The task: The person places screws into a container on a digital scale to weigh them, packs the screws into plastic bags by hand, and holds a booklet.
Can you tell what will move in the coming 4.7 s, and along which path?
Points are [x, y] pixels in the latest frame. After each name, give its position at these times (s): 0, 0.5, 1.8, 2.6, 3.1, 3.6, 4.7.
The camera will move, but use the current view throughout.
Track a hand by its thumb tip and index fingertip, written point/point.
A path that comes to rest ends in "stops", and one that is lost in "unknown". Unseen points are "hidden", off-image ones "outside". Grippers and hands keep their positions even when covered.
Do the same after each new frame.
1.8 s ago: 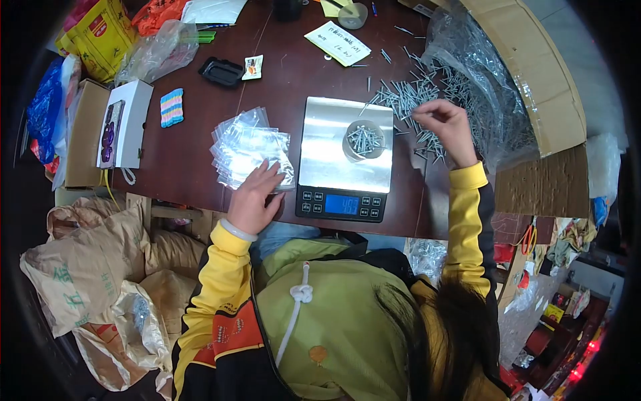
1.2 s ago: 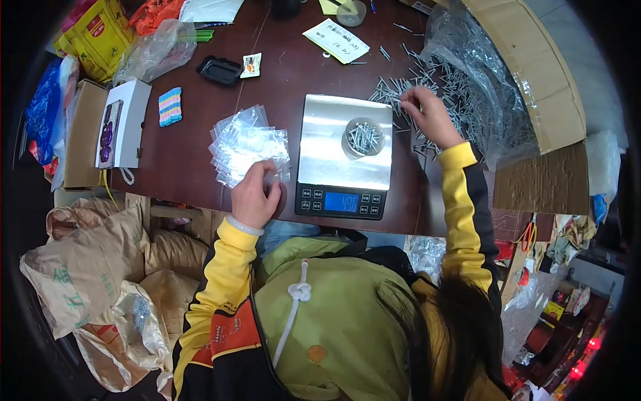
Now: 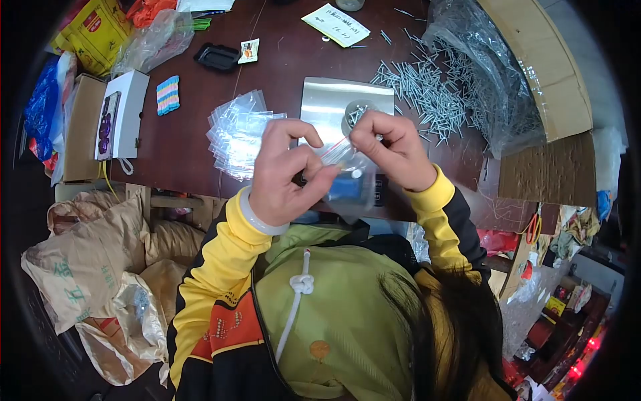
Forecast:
small clear zip bag: [346, 175] [328, 194] [288, 166] [280, 166] [282, 168] stops
left hand: [332, 169]/[313, 171] [326, 193]/[323, 180] [312, 173]/[310, 153] [301, 173]/[294, 150] [306, 173]/[298, 151] stops
right hand: [352, 137]/[353, 143] [351, 188]/[344, 172] [371, 148]/[368, 135] [408, 97]/[412, 90] [370, 123]/[380, 119] [377, 116]/[386, 115] [398, 112]/[395, 100]

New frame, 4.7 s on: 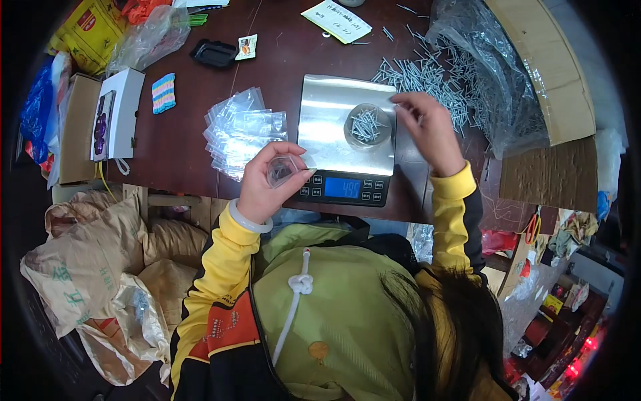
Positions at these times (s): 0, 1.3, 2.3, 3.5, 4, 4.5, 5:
small translucent plastic cup: [367, 126] [367, 126] [367, 126] [340, 150] [356, 126] stops
small clear zip bag: [283, 170] [283, 175] [284, 171] hidden [306, 147] [326, 166] [323, 179]
bunch of silver screws: [366, 126] [366, 126] [366, 126] hidden [300, 151] [319, 172] [311, 183]
left hand: [308, 176]/[302, 152] [308, 180]/[301, 157] [309, 177]/[303, 155] [361, 163]/[356, 117] [338, 157]/[327, 123] [344, 191]/[351, 162] [338, 185]/[340, 176]
right hand: [401, 112]/[398, 100] [401, 106]/[407, 105] [402, 112]/[405, 100] [355, 167]/[322, 122] [354, 156]/[353, 110] [357, 161]/[357, 145] [350, 179]/[363, 174]

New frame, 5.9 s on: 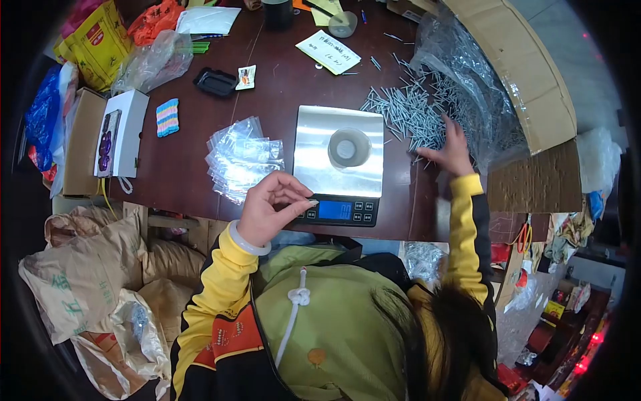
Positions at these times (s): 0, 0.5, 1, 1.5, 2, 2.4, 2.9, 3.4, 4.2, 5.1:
bunch of silver screws: hidden [438, 122] [379, 136] [340, 150] stops
left hand: [308, 205]/[301, 190] [302, 205]/[295, 190] [303, 205]/[297, 191] [303, 205]/[297, 190] [285, 195]/[278, 181] [286, 196]/[282, 181] [289, 198]/[285, 185] [293, 199]/[289, 186] [279, 196]/[276, 186] [267, 185]/[272, 178]
right hand: [419, 150]/[439, 119] [432, 125]/[431, 113] [381, 136]/[371, 124] [378, 132]/[370, 120] [407, 150]/[402, 140] [386, 162]/[355, 134] [390, 141]/[399, 134] [364, 143]/[363, 113] [386, 120]/[394, 122] [413, 151]/[415, 144]

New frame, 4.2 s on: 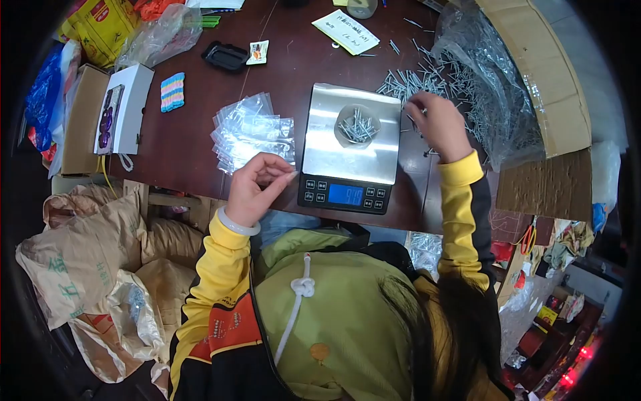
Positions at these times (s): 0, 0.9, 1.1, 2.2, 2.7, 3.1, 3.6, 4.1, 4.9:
small translucent plastic cup: [356, 126] [356, 126] [356, 126] [356, 126] [356, 126] [361, 128] [374, 150] [376, 137] [367, 131]
small clear zip bag: [269, 131] [278, 139] [280, 146] [354, 180] [283, 178] [325, 163] [346, 162] [340, 151] [333, 153]
bunch of silver screws: [357, 127] [357, 127] [357, 127] [357, 127] [357, 127] [360, 131] [373, 159] [357, 159] [335, 160]
left hand: [289, 177]/[286, 166] [275, 165]/[281, 157] [266, 164]/[272, 155] [327, 189]/[319, 188] [289, 164]/[271, 178] [318, 183]/[311, 179] [338, 181]/[345, 174] [335, 168]/[344, 161] [318, 156]/[320, 153]
right hand: [405, 105]/[413, 108] [430, 140]/[432, 133] [416, 135]/[419, 125] [361, 163]/[369, 163] [365, 151]/[371, 139] [360, 159]/[375, 106] [367, 168]/[360, 133] [384, 158]/[373, 110] [394, 125]/[396, 120]

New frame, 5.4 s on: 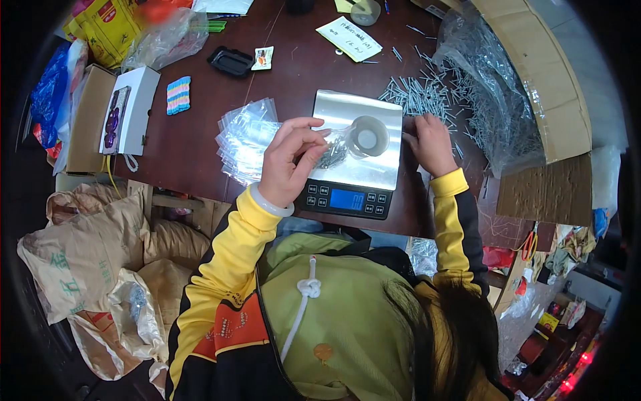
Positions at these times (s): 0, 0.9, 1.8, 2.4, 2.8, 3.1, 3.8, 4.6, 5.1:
small clear zip bag: [334, 147] [330, 148] [322, 135] [339, 187] [337, 199] [337, 204] hidden hidden hidden
bunch of silver screws: [333, 154] [330, 156] [326, 149] [338, 197] hidden hidden hidden hidden hidden
bunch of silver screws: hidden hidden hidden hidden hidden hidden hidden [439, 115] [455, 112]
left hand: [319, 149]/[321, 142] [324, 150]/[319, 129] [291, 117]/[291, 111] [319, 183]/[323, 179] [345, 202]/[347, 192] [347, 215]/[351, 206] [303, 177]/[302, 171] [301, 185]/[302, 178] [309, 184]/[308, 170]
right hand: [408, 133]/[414, 128] [388, 126]/[386, 113] [421, 134]/[418, 125] [367, 178]/[370, 170] [358, 202]/[374, 195] [354, 213]/[373, 205] [435, 189]/[444, 186] [429, 113]/[436, 106] [468, 94]/[458, 91]

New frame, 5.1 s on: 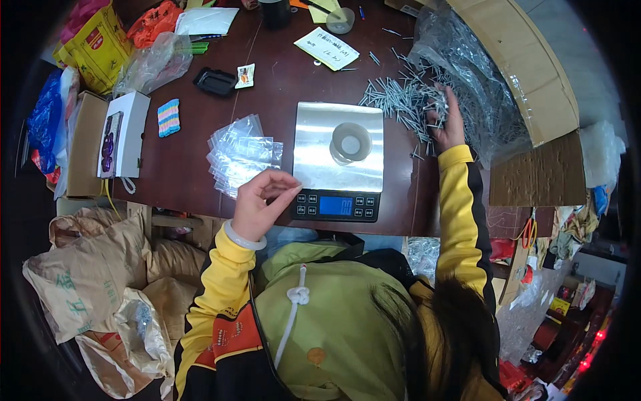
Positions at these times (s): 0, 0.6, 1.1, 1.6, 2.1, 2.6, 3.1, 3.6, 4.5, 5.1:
small clear zip bag: [258, 152] [258, 152] [258, 152] [266, 158] [268, 164] [299, 199] [331, 215] [307, 179] [308, 158] [312, 192]
bunch of silver screws: [436, 108] [358, 138] [351, 145] [351, 145] [351, 145] [351, 145] [351, 145] [354, 137] [315, 166] hidden
left hand: [295, 193]/[293, 180] [360, 164]/[346, 112] [335, 169]/[319, 118] [259, 187]/[261, 179] [259, 185]/[263, 177] [302, 210]/[301, 204] [323, 219]/[305, 224] [309, 193]/[309, 189] [309, 161]/[308, 156] [328, 195]/[326, 190]
right hand: [447, 88]/[436, 87] [378, 108]/[366, 114] [415, 95]/[404, 107] [422, 116]/[418, 109] [415, 123]/[413, 119] [357, 177]/[346, 157] [353, 188]/[350, 185] [352, 159]/[357, 117] [352, 156]/[362, 113] [338, 187]/[347, 182]

